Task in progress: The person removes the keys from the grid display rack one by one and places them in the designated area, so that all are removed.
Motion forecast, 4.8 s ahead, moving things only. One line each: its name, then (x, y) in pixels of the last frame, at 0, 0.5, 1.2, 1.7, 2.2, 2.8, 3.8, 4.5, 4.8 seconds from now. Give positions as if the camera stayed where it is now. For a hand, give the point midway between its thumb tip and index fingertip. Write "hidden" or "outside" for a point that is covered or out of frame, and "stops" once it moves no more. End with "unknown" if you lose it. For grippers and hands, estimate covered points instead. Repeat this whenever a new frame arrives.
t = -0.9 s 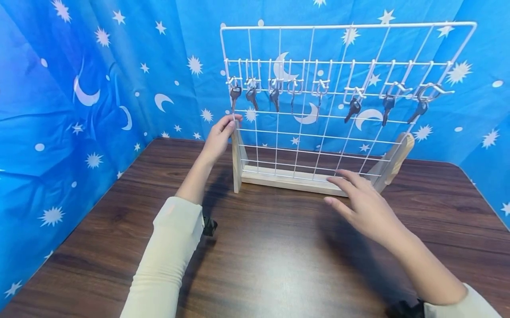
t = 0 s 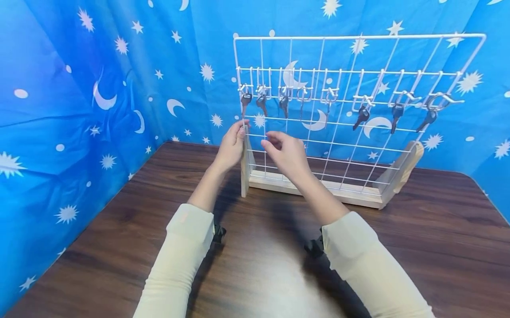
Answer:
silver key with ring: (245, 102) (245, 102) (241, 102) (241, 106) (242, 107) (248, 118) (268, 185) (273, 212) (271, 215)
right hand: (267, 137) (250, 112) (244, 102) (246, 105) (248, 105) (251, 119) (271, 189) (276, 213) (275, 217)

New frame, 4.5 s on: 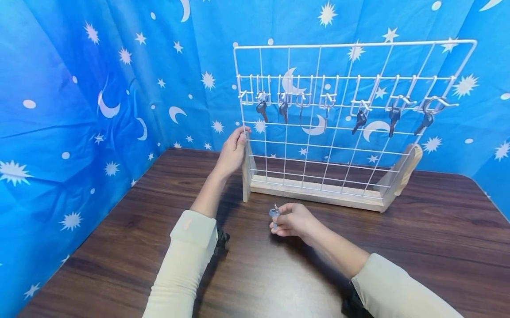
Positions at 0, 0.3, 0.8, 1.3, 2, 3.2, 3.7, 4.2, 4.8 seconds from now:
right hand: (278, 217) (276, 221) (277, 220) (276, 223) (276, 219) (262, 114) stops

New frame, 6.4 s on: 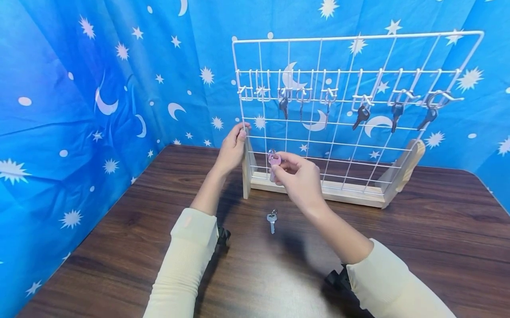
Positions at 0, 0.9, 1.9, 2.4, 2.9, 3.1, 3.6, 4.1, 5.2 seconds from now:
silver key with ring: (274, 162) (282, 188) (288, 211) (286, 217) stops
right hand: (276, 161) (284, 189) (291, 210) (289, 215) (288, 217) (287, 218) (287, 219) (288, 219) (292, 204)

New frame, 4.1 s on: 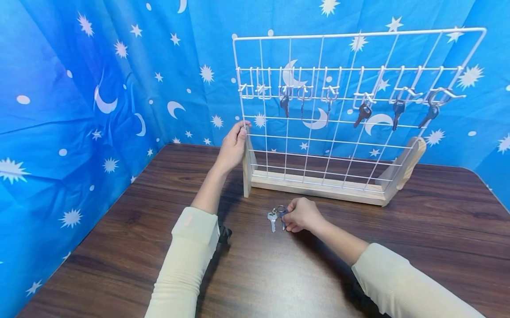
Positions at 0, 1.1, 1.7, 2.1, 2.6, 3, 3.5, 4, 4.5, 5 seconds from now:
right hand: (289, 217) (293, 202) (291, 150) (284, 127) (284, 111) (283, 106) (284, 105) (284, 107) (286, 108) (290, 106)

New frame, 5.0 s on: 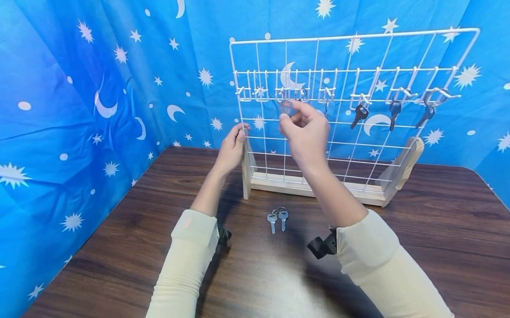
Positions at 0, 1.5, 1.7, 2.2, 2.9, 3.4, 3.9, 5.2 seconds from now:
silver key with ring: (286, 110) (299, 160) (299, 164) (301, 174) (301, 189) (296, 205) (295, 214) (294, 216)
right hand: (287, 108) (300, 159) (300, 163) (301, 175) (304, 190) (299, 204) (297, 212) (298, 217)

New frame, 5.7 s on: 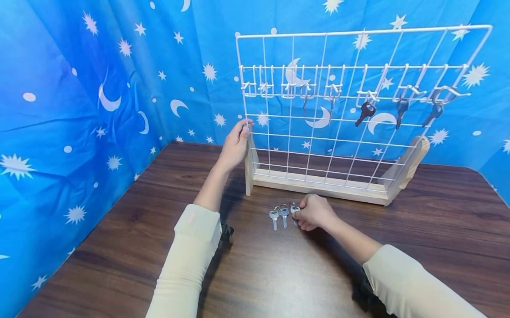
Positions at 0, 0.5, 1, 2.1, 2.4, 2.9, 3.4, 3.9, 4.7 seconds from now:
silver key with ring: (305, 103) (305, 103) (305, 103) (308, 106) (309, 109) (313, 110) (313, 107) (314, 122) (317, 151)
right hand: (300, 212) (307, 179) (308, 127) (306, 106) (307, 109) (311, 109) (311, 107) (312, 123) (317, 150)

